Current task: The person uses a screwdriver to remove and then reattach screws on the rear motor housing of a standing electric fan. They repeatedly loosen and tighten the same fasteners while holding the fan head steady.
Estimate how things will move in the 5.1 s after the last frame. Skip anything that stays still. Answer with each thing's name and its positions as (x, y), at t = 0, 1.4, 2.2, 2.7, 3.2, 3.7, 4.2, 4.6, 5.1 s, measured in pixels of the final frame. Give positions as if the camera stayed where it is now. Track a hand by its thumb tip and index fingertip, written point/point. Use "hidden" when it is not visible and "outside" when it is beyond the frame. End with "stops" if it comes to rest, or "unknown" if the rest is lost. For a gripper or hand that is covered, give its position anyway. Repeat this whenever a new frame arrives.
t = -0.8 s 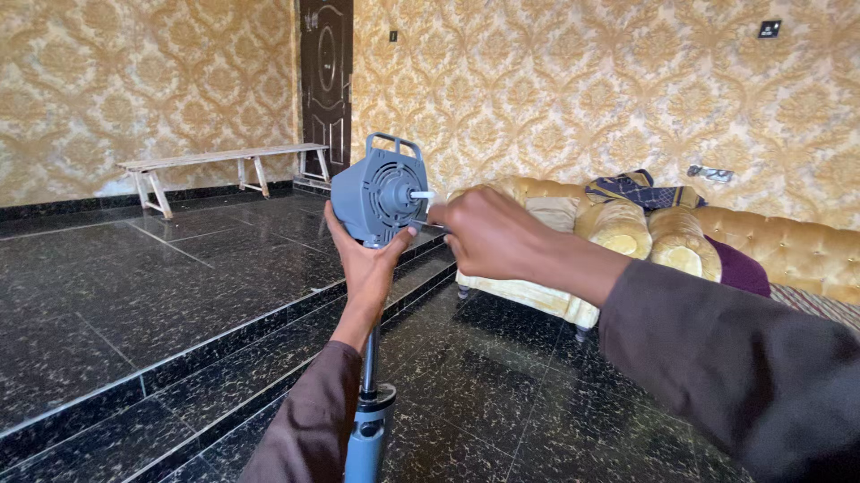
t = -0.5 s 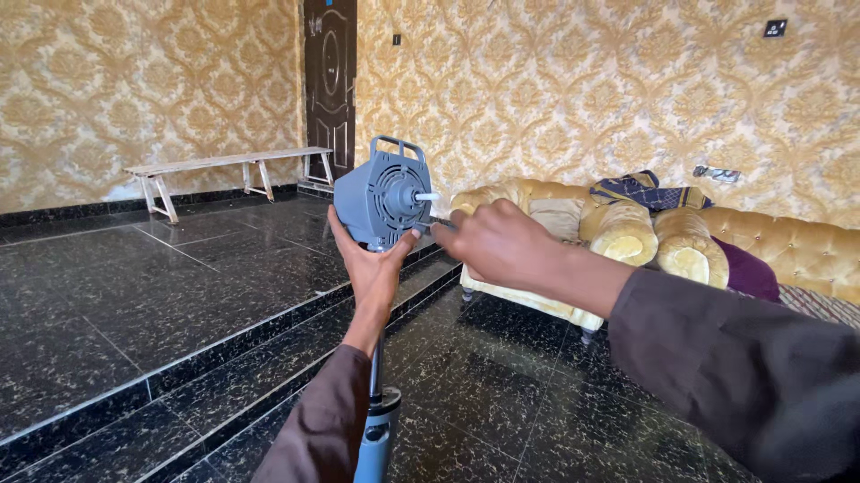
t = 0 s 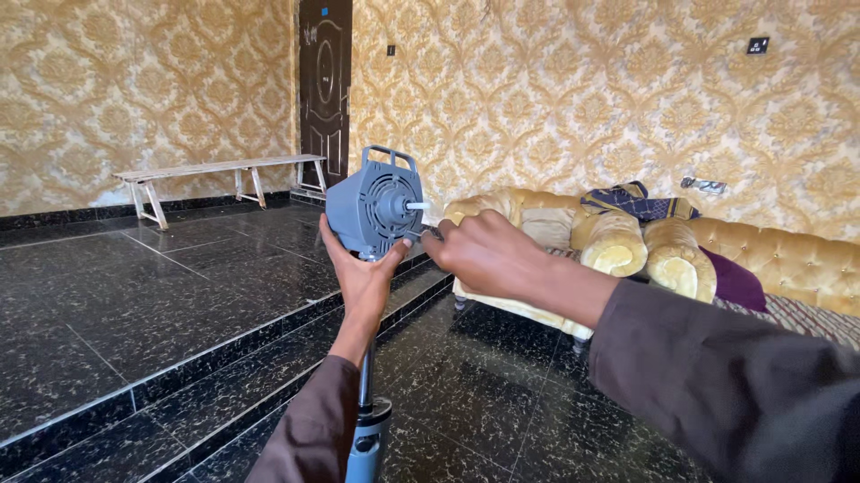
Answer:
blue-grey standing fan: (375, 208) (372, 208) (375, 210) (376, 210) (370, 210) (379, 218) (360, 221) stops
black-handled screwdriver: (431, 232) (440, 236) (437, 240) (452, 175) (424, 184) (437, 215) (407, 346) (366, 353) (373, 343)
left hand: (410, 245)/(320, 214) (408, 247)/(316, 215) (408, 250)/(319, 216) (393, 250)/(342, 213) (388, 255)/(345, 216) (391, 294)/(347, 232) (384, 309)/(390, 276) (380, 303)/(369, 298) (376, 292)/(368, 293)
right hand: (459, 253)/(437, 234) (435, 228)/(424, 234) (436, 251)/(432, 239) (416, 174)/(433, 184) (388, 187)/(404, 190) (412, 203)/(416, 220) (380, 349)/(392, 336) (335, 363)/(341, 353) (336, 354)/(352, 337)

